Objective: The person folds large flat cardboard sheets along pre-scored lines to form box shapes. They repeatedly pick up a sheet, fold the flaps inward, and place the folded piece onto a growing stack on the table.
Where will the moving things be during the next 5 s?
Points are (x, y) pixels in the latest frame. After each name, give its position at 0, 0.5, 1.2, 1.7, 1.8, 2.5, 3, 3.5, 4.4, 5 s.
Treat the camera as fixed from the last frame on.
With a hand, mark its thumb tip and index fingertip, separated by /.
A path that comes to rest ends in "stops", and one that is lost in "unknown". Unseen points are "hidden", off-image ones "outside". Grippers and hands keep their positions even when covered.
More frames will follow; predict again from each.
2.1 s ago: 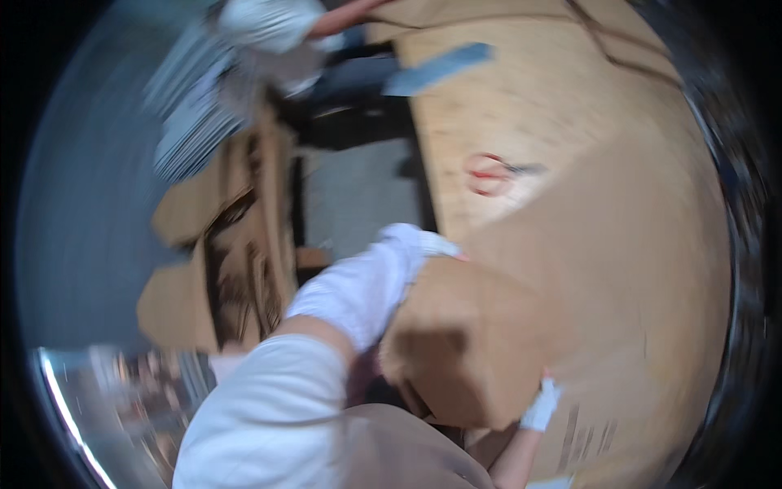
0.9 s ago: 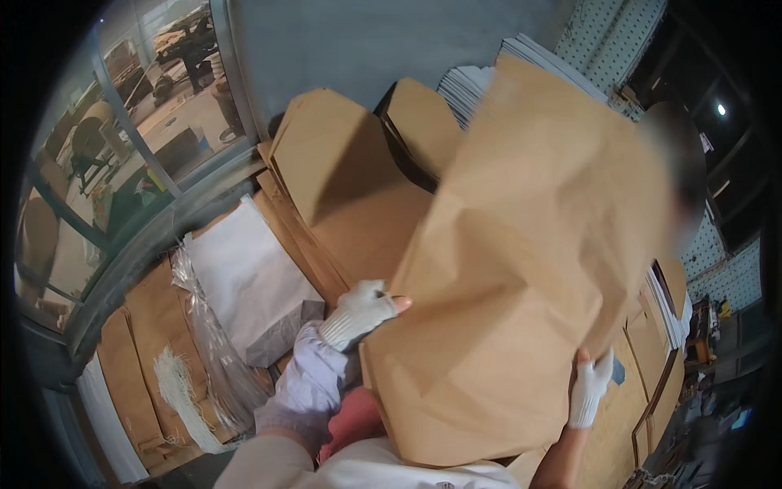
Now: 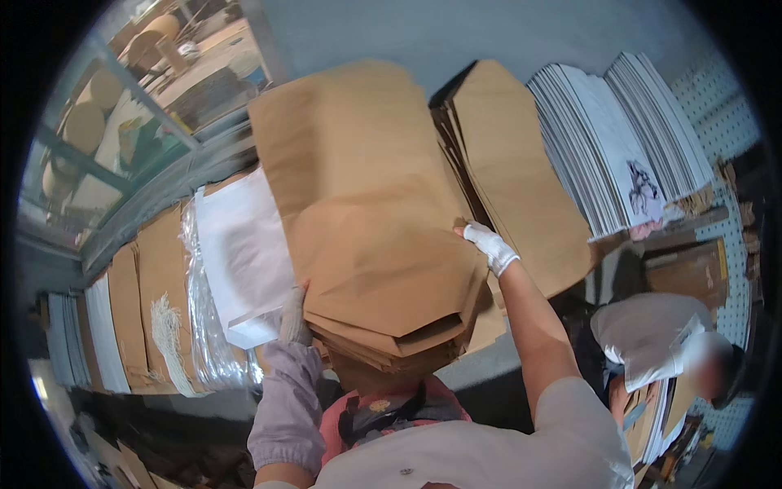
bundle of folded brown paper bags: (367, 214) (397, 213) (397, 213) (397, 213) (397, 213) (397, 213) (397, 213) hidden hidden hidden
left hand: (310, 275)/(317, 279) (305, 265)/(308, 263) (341, 391)/(340, 381) (374, 414)/(377, 395) (379, 413)/(383, 391) (423, 422)/(433, 410) (538, 469)/(558, 464) (540, 479)/(559, 476) stops
right hand: (463, 230)/(461, 230) (514, 261)/(514, 261) outside outside outside outside outside outside outside outside

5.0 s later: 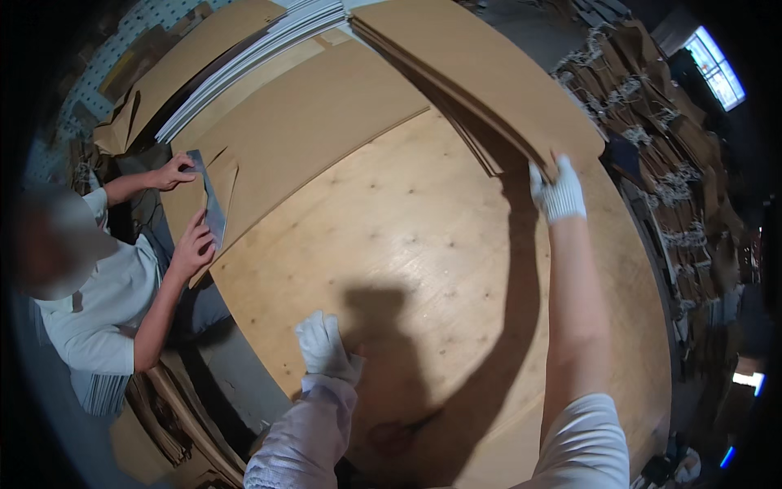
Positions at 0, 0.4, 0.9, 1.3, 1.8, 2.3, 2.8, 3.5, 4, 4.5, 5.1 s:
stack of flat brown paper sheets: (483, 73) (541, 291) (511, 421) (522, 469) (517, 472) (509, 478) (524, 487) outside (527, 479) (546, 451) (564, 445)
left hand: (357, 350)/(336, 317) (351, 339)/(328, 309) (349, 324)/(332, 296) (508, 413)/(495, 386) (498, 412)/(482, 398) (477, 360)/(468, 326) (488, 396)/(490, 370) (481, 466)/(481, 456) (474, 470)/(482, 461) (543, 405)/(567, 386) (492, 468)/(479, 463)
right hand: (559, 155)/(551, 152) (556, 441)/(553, 437) outside outside outside outside outside outside outside outside outside

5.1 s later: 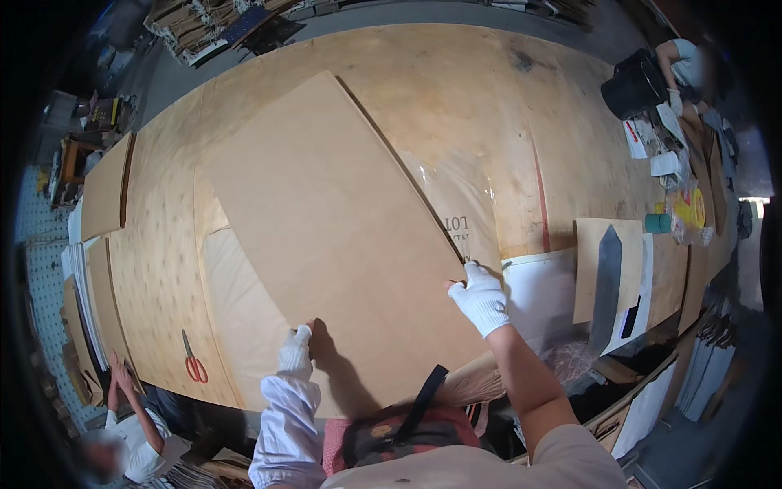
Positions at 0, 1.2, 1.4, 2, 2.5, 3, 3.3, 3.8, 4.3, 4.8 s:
stack of flat brown paper sheets: (336, 232) (330, 278) (366, 254) (397, 243) (397, 215) (440, 231) (434, 339) (432, 315) (432, 303) (452, 263)
left hand: (305, 324)/(307, 328) (251, 320)/(253, 316) (288, 334)/(294, 338) (275, 155)/(282, 166) (251, 134)/(246, 148) (291, 173)/(269, 122) (326, 374)/(303, 337) (330, 357)/(331, 343) (350, 351)/(350, 349) (374, 371)/(342, 362)
right hand: (452, 284)/(473, 269) (424, 310)/(442, 293) (467, 333)/(480, 315) (431, 115)/(434, 122) (541, 88)/(537, 73) (601, 132)/(603, 106) (595, 297)/(602, 273) (518, 335)/(522, 315) (515, 333)/(528, 312) (524, 303)/(533, 281)

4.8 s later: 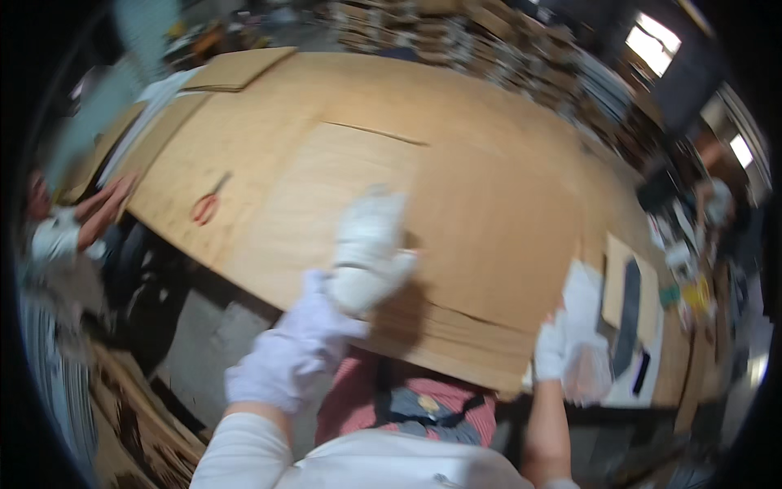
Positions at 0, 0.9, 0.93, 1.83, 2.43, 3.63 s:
stack of flat brown paper sheets: (489, 263) (483, 238) stops
red-handled scissors: (209, 200) (219, 197) (219, 197) (226, 127) (517, 344) (484, 352)
left hand: (412, 247)/(400, 198) (217, 208)/(216, 207) (217, 211)/(216, 209) (239, 141)/(243, 157) (485, 362)/(486, 340) (440, 299)/(459, 263)
right hand: (547, 319)/(558, 301) (484, 313)/(507, 286) (484, 313)/(508, 286) (488, 312)/(501, 283) (485, 348)/(486, 326) (488, 336)/(457, 367)

